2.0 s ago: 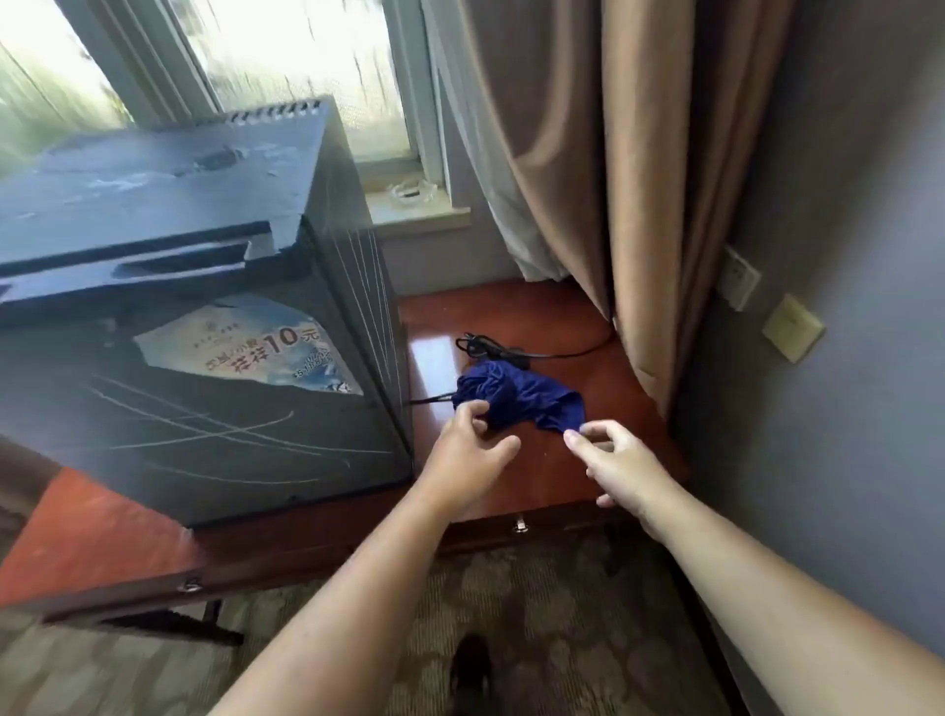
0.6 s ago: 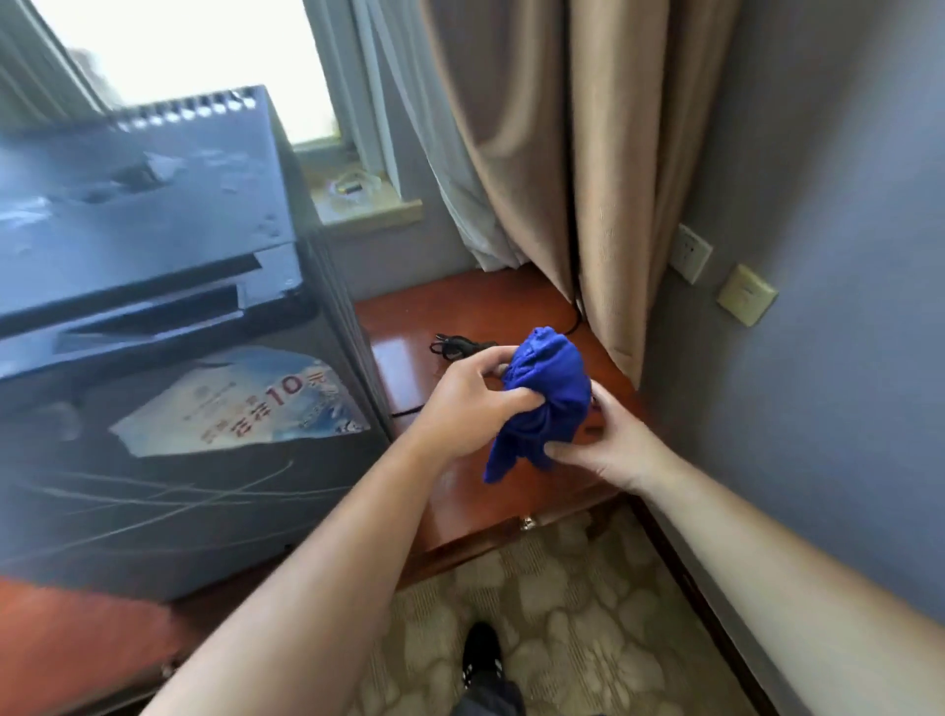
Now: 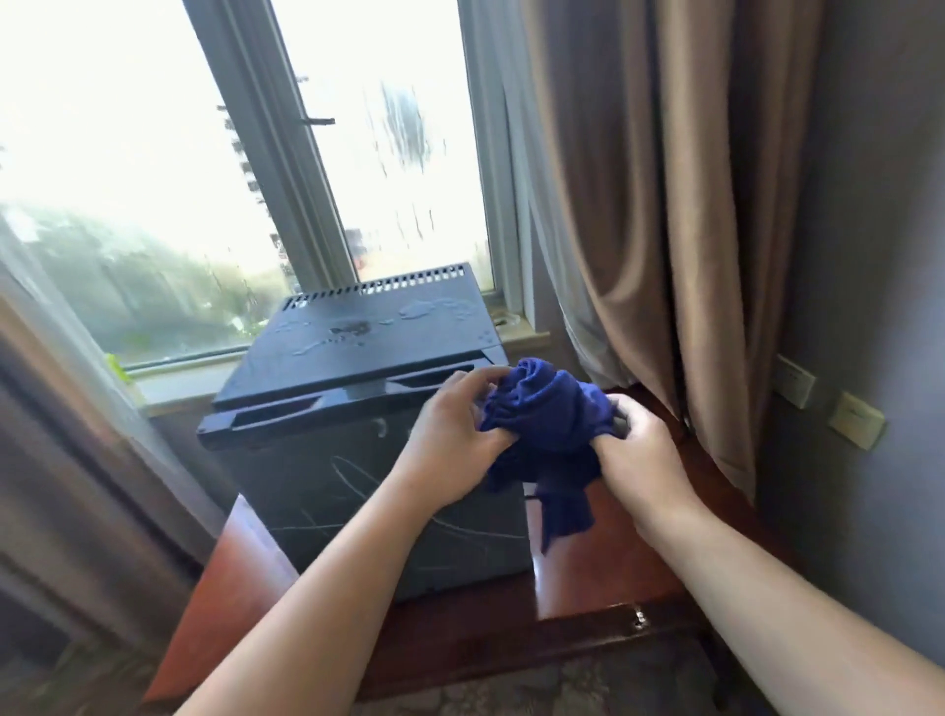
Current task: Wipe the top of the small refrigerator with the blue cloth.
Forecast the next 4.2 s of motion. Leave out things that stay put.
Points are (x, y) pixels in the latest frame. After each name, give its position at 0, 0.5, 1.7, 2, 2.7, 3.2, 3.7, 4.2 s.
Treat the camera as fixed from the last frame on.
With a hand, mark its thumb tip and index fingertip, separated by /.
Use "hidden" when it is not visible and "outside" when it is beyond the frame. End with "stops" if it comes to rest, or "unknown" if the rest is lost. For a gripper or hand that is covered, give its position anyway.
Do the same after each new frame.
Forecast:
blue cloth: (546, 433) (395, 309) (460, 286) (454, 278) (422, 324) (279, 366) (278, 365) (424, 336)
left hand: (516, 433)/(519, 379) (359, 338)/(371, 276) (454, 297)/(453, 265) (449, 288)/(447, 261) (417, 343)/(425, 306) (278, 383)/(284, 344) (282, 377)/(284, 339) (422, 350)/(422, 316)
right hand: (592, 440)/(575, 425) (398, 340)/(399, 308) (465, 280)/(454, 262) (463, 274)/(448, 260) (427, 333)/(418, 307) (289, 372)/(286, 345) (297, 365)/(287, 344) (439, 338)/(422, 313)

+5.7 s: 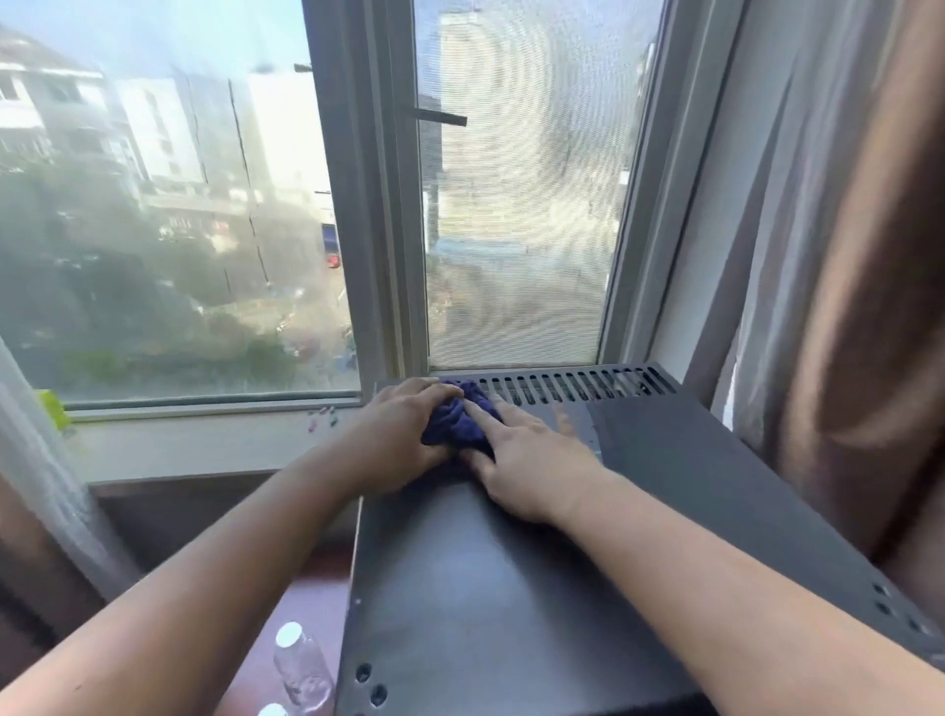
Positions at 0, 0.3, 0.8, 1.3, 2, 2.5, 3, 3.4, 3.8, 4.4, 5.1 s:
blue cloth: (459, 419) (642, 442) (783, 543) (670, 557) (502, 378) (489, 393) (537, 603) outside outside outside outside
left hand: (463, 447)/(468, 388) (630, 465)/(627, 403) (797, 600)/(758, 489) (672, 607)/(659, 495) (491, 400)/(490, 359) (469, 413)/(481, 370) (514, 667)/(531, 569) outside outside outside outside
right hand: (470, 443)/(474, 391) (644, 463)/(641, 409) (804, 591)/(770, 493) (703, 593)/(658, 500) (516, 385)/(506, 351) (516, 411)/(495, 371) (598, 660)/(543, 570) outside outside outside outside

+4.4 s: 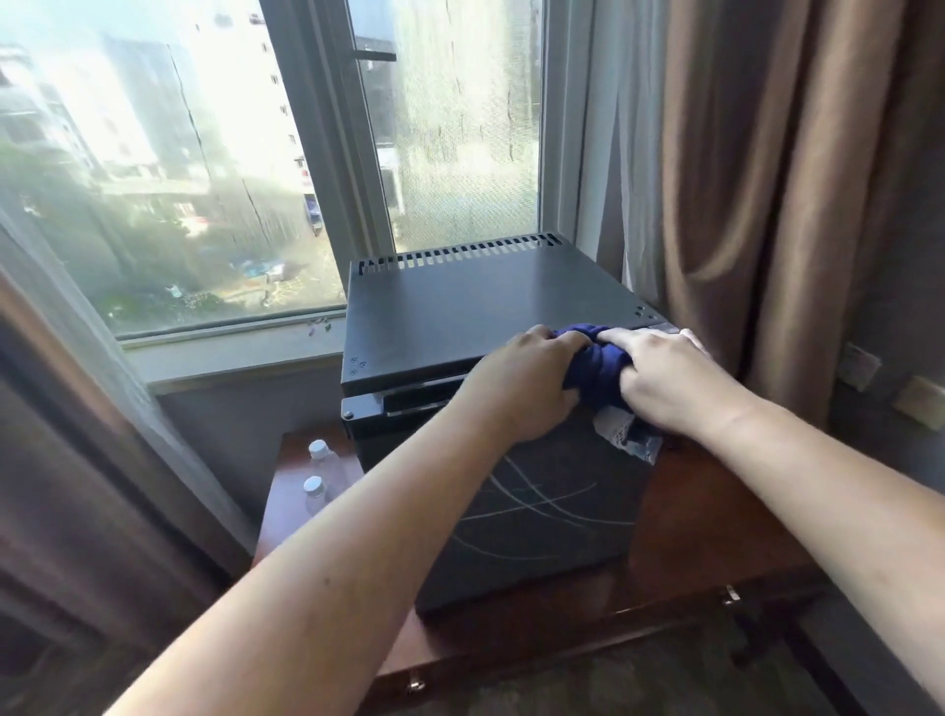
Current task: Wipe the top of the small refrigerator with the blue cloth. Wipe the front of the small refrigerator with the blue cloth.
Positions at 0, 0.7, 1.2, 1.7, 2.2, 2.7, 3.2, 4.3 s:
blue cloth: (595, 366) (417, 402) (440, 423) (521, 475) (533, 520) (418, 551) (420, 517) (604, 544)
left hand: (564, 386)/(577, 338) (394, 427)/(408, 367) (431, 497)/(434, 423) (487, 533)/(503, 463) (526, 564)/(531, 500) (388, 586)/(395, 565) (379, 521)/(382, 507) (577, 544)/(574, 542)
right hand: (620, 369)/(587, 340) (458, 413)/(434, 367) (483, 475)/(462, 403) (525, 530)/(526, 457) (535, 484)/(513, 503) (435, 528)/(434, 532) (466, 499)/(450, 499) (628, 528)/(621, 520)

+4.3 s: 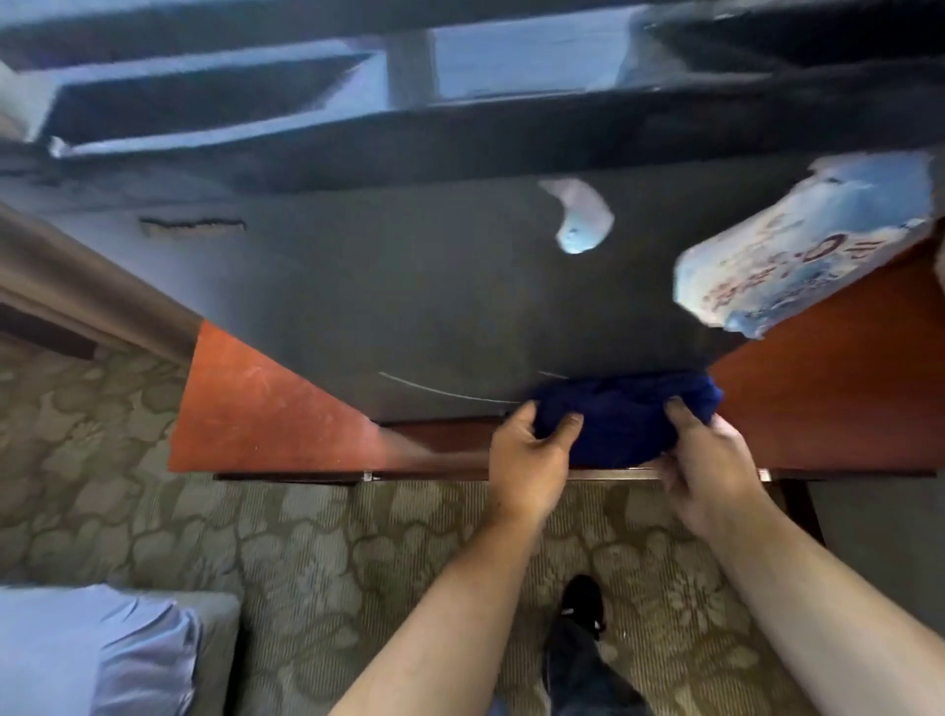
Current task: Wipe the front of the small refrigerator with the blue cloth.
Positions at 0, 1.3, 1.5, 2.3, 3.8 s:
blue cloth: (620, 416) (577, 400) (658, 406) (459, 434) (608, 449)
left hand: (579, 412)/(576, 404) (531, 389)/(531, 404) (607, 400)/(605, 417) (398, 434)/(398, 438) (572, 448)/(562, 454)
right hand: (666, 401)/(659, 387) (649, 376)/(636, 367) (716, 385)/(701, 372) (462, 431)/(464, 428) (667, 458)/(655, 432)

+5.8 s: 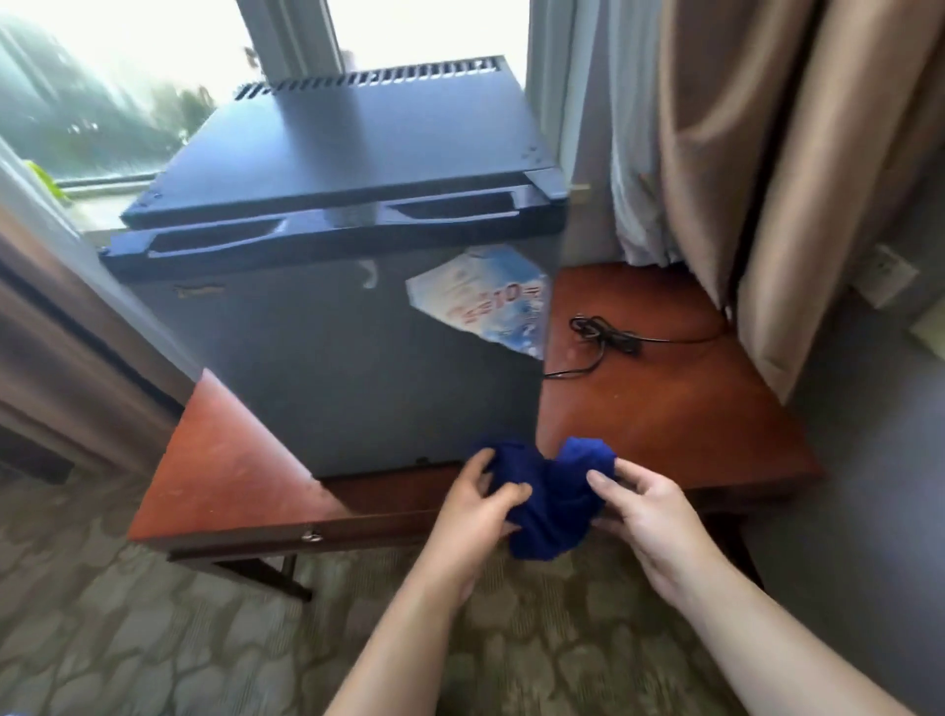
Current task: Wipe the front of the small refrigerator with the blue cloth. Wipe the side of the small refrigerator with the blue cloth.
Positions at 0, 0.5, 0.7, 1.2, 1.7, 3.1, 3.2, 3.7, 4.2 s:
blue cloth: (549, 495) (661, 473) (632, 451) (622, 345) (621, 231) (525, 123) (520, 121) (545, 193) (571, 316)
left hand: (527, 487)/(495, 448) (638, 476)/(631, 428) (611, 446)/(607, 408) (612, 356)/(612, 315) (631, 240)/(628, 215) (514, 66)/(537, 69) (511, 64)/(533, 68) (543, 139)/(544, 152) (573, 279)/(569, 279)
right hand: (590, 478)/(582, 462) (687, 492)/(666, 454) (701, 452)/(690, 431) (645, 318)/(614, 331) (620, 241)/(592, 247) (536, 139)/(523, 110) (532, 138)/(517, 110) (539, 203)/(530, 197) (565, 319)/(535, 329)

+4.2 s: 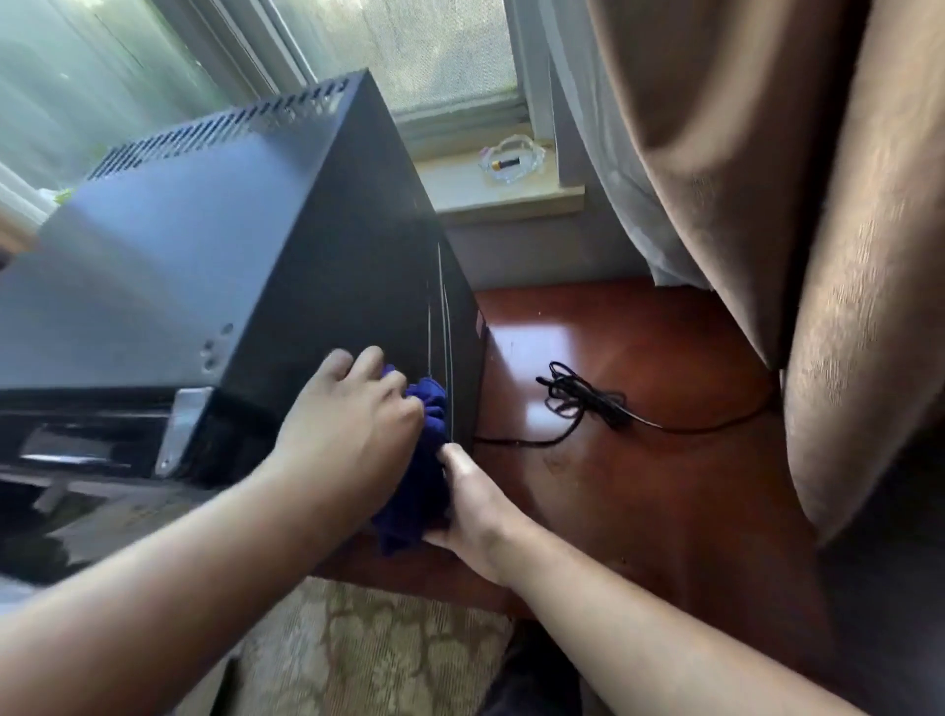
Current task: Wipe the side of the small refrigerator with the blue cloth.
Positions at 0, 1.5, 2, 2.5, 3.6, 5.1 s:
blue cloth: (418, 465) (453, 477) (449, 332) (443, 232) (472, 317) (464, 403)
left hand: (390, 442)/(394, 433) (450, 497)/(471, 495) (448, 357)/(466, 344) (447, 264)/(470, 258) (474, 337)/(489, 332) (462, 426)/(479, 426)
right hand: (433, 450)/(400, 455) (445, 483)/(453, 465) (439, 329)/(448, 317) (439, 238)/(442, 226) (476, 328)/(475, 300) (463, 414)/(459, 378)

